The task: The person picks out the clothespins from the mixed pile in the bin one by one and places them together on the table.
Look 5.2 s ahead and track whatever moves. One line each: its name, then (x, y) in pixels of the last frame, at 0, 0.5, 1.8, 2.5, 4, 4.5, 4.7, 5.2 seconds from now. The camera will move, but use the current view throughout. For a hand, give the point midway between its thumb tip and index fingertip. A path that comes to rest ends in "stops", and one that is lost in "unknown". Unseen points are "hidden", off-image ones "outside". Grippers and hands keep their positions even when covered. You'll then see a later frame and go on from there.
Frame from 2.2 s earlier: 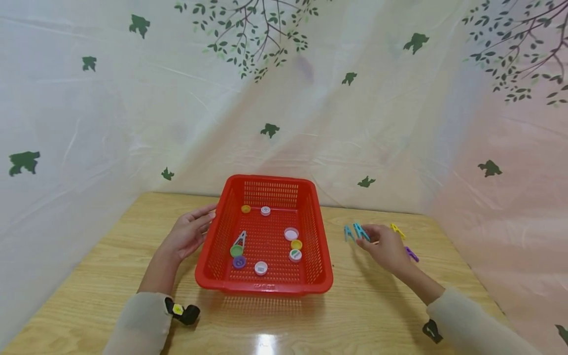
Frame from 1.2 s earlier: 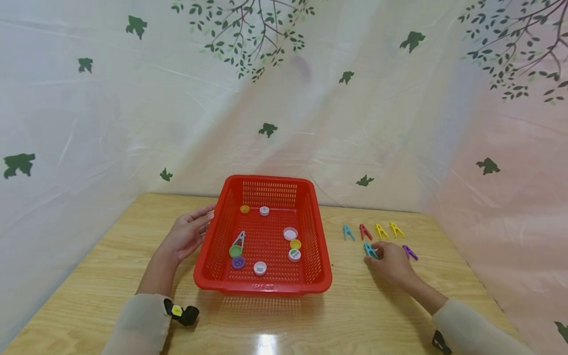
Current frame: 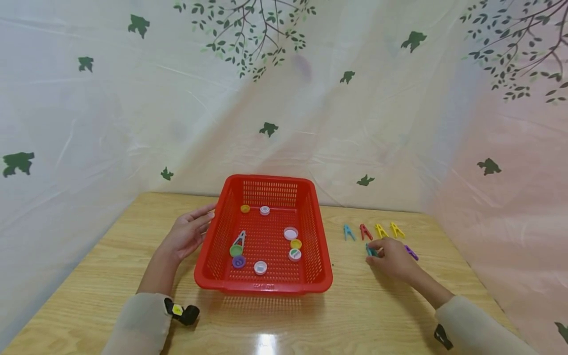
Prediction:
right hand: (368, 255) (366, 247) (311, 183) (266, 183) (236, 228) (241, 239) stops

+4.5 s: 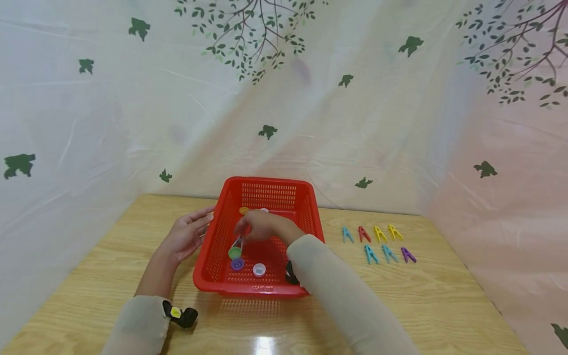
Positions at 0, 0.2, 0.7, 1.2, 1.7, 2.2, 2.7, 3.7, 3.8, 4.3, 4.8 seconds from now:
pale gray-blue clothespin: (239, 243) (238, 243) (240, 240) (244, 238) (248, 239) (245, 236) (244, 236) (244, 232) (243, 229) (242, 223) (241, 215)
right hand: (240, 239) (240, 244) (242, 241) (244, 241) (244, 245) (245, 238) (245, 239) (244, 235) (245, 233) (243, 227) (242, 221)

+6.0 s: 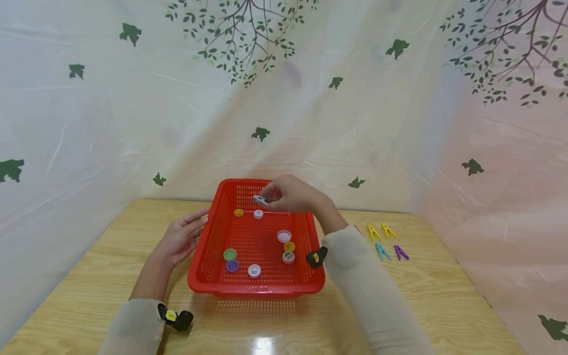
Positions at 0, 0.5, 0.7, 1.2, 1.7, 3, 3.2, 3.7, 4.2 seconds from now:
pale gray-blue clothespin: (262, 201) (280, 201) (291, 204) (317, 212) (334, 226) (344, 249) stops
right hand: (263, 206) (283, 206) (294, 208) (318, 218) (335, 228) (342, 253) stops

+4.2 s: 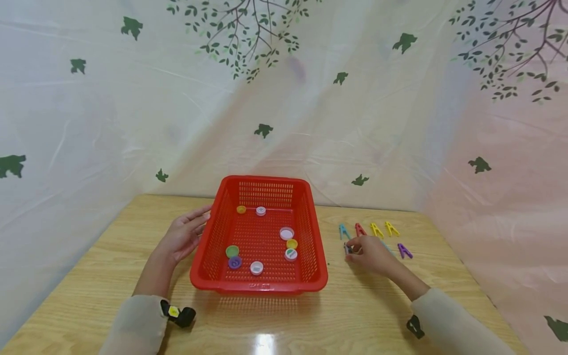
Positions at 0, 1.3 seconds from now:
right hand: (346, 253) (346, 227)

